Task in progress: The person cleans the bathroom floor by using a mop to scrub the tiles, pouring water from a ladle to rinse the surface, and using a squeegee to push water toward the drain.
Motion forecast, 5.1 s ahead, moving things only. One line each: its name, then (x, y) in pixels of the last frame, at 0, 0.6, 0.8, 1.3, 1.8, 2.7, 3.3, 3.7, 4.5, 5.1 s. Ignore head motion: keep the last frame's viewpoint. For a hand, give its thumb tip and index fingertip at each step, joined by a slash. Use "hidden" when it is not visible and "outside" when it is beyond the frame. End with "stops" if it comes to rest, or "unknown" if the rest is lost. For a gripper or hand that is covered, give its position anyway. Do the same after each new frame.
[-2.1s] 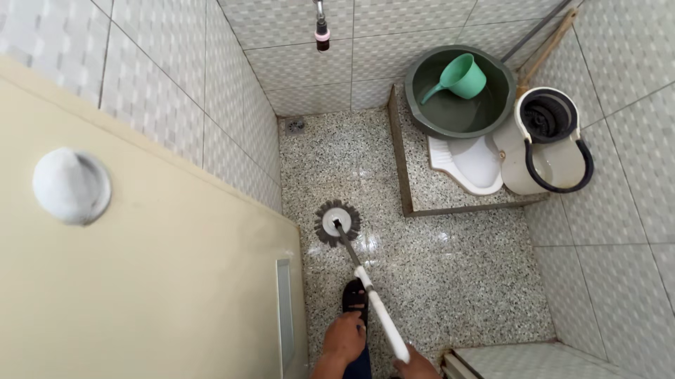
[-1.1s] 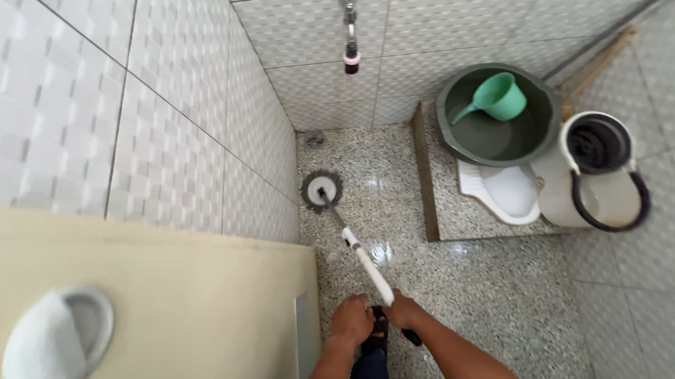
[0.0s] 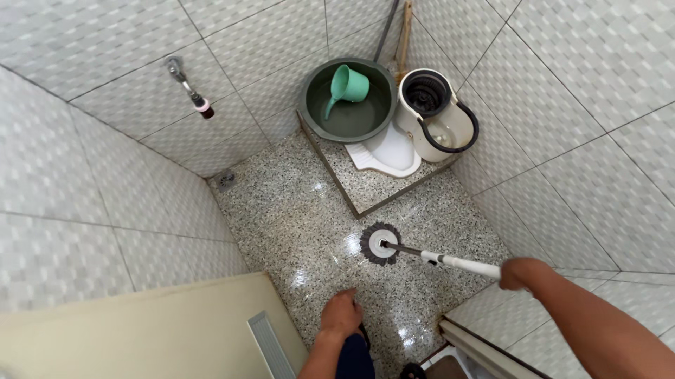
spin mop with white handle: (430, 257) (379, 245) (385, 244) (430, 232) (497, 156) (505, 114) (492, 126) (506, 126) stops
left hand: (357, 305)/(354, 289) (345, 291)/(340, 278) (341, 281)/(336, 270) (351, 259)/(348, 247) (446, 164)/(441, 149) (430, 142)/(425, 132) (416, 154)/(412, 144) (416, 152)/(412, 143) (404, 155)/(399, 145) (365, 150)/(358, 142)
right hand: (506, 285)/(509, 282) (386, 241)/(394, 238) (400, 236)/(402, 231) (499, 199)/(493, 195) outside outside (616, 8)/(618, 10) outside (502, 125)/(494, 119) (409, 142)/(405, 144)

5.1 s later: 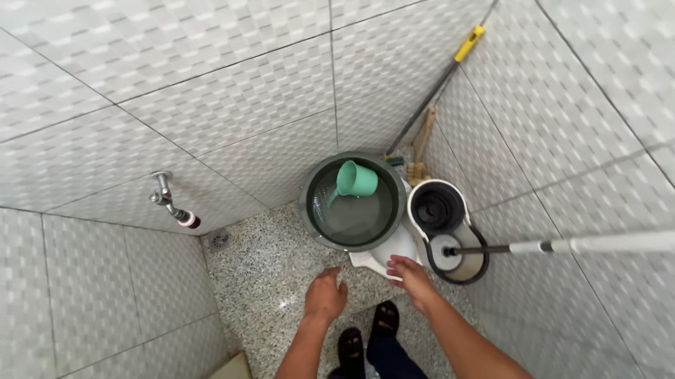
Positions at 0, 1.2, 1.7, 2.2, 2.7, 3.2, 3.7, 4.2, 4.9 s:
green plastic water ladle: (355, 180) (372, 160) (349, 177) (355, 205) (365, 276) (402, 356) outside outside outside
left hand: (342, 283)/(338, 267) (335, 215)/(337, 204) (333, 217)/(333, 205) (325, 234)/(326, 222) (328, 300)/(330, 284) (332, 368)/(334, 347) outside outside outside
right hand: (398, 264)/(394, 260) (357, 177)/(362, 182) (362, 203)/(368, 200) (370, 243)/(371, 240) (376, 314)/(379, 313) outside outside outside outside

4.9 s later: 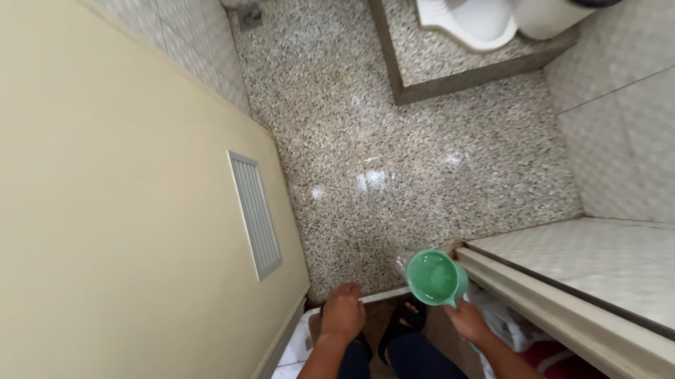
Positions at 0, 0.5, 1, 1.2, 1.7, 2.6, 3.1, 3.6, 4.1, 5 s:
green plastic water ladle: (436, 279) (391, 238) (377, 216) (397, 230) (431, 249) (451, 247) (449, 195) (502, 173) (538, 134) outside
left hand: (359, 302)/(359, 287) (360, 277)/(355, 267) (356, 269)/(350, 257) (360, 279)/(354, 266) (370, 276)/(365, 264) (384, 307)/(380, 297) (371, 272)/(369, 254) (354, 282)/(345, 256) (371, 221)/(363, 198) outside
right hand: (442, 298)/(446, 304) (386, 256)/(394, 260) (386, 241)/(386, 244) (405, 263)/(403, 262) (415, 256)/(414, 258) (462, 287)/(456, 273) (411, 223)/(412, 218) (466, 241)/(479, 217) (515, 194)/(516, 173) outside

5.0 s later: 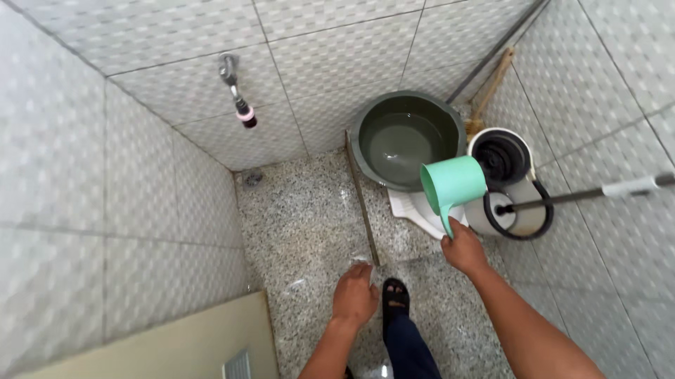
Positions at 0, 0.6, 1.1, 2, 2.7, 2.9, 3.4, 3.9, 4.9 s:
green plastic water ladle: (452, 185) (431, 135) (409, 159) (446, 241) outside outside outside outside outside
left hand: (372, 287)/(368, 266) (384, 204)/(380, 189) (393, 216)/(388, 202) (399, 284)/(402, 261) outside/(391, 363) outside/(405, 376) outside outside outside
right hand: (446, 236)/(448, 216) (426, 169)/(429, 158) (424, 171)/(422, 172) (461, 300)/(456, 288) outside outside outside outside outside

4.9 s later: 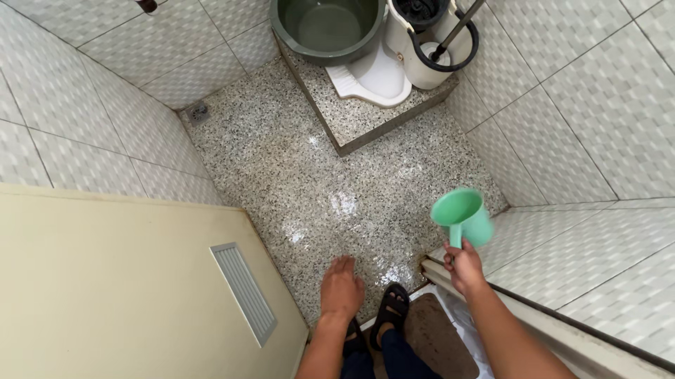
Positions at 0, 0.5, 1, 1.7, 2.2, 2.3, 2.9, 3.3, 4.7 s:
spin mop with white handle: (467, 17) (467, 17) (467, 17) (467, 17) (467, 17) (467, 17) (518, 42) outside outside
green plastic water ladle: (461, 218) (431, 221) (433, 160) (378, 56) outside stops
left hand: (357, 278)/(351, 258) (355, 268)/(349, 250) (371, 220)/(365, 203) (351, 126)/(346, 112) (337, 105)/(332, 93) (350, 96)/(343, 85) (440, 48)/(441, 36) outside outside
right hand: (446, 248)/(449, 236) (440, 241)/(435, 240) (433, 195)/(427, 195) (389, 76)/(383, 78) (439, 43)/(460, 47) (528, 51)/(571, 51) (590, 6)/outside outside outside

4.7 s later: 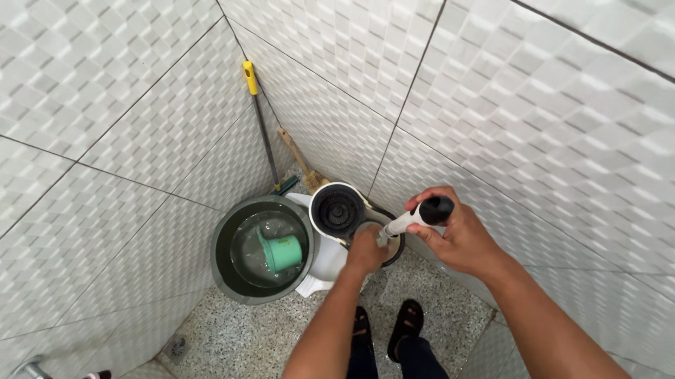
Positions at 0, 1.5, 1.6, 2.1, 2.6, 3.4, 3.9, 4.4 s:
spin mop with white handle: (394, 227) (395, 204) (396, 205) (398, 221) (409, 227) (420, 236) (406, 243) (401, 238)
left hand: (388, 245)/(384, 232) (391, 252)/(375, 241) (386, 258)/(374, 248) (376, 260)/(365, 250) (398, 237)/(387, 211) (417, 239)/(411, 225) (405, 248)/(402, 235) (383, 255)/(379, 238)
right hand: (409, 230)/(419, 200) (399, 221)/(404, 201) (400, 221)/(405, 201) (395, 227)/(400, 211) (407, 210)/(419, 184) (411, 239)/(416, 219) (400, 248)/(404, 231) (399, 237)/(405, 224)

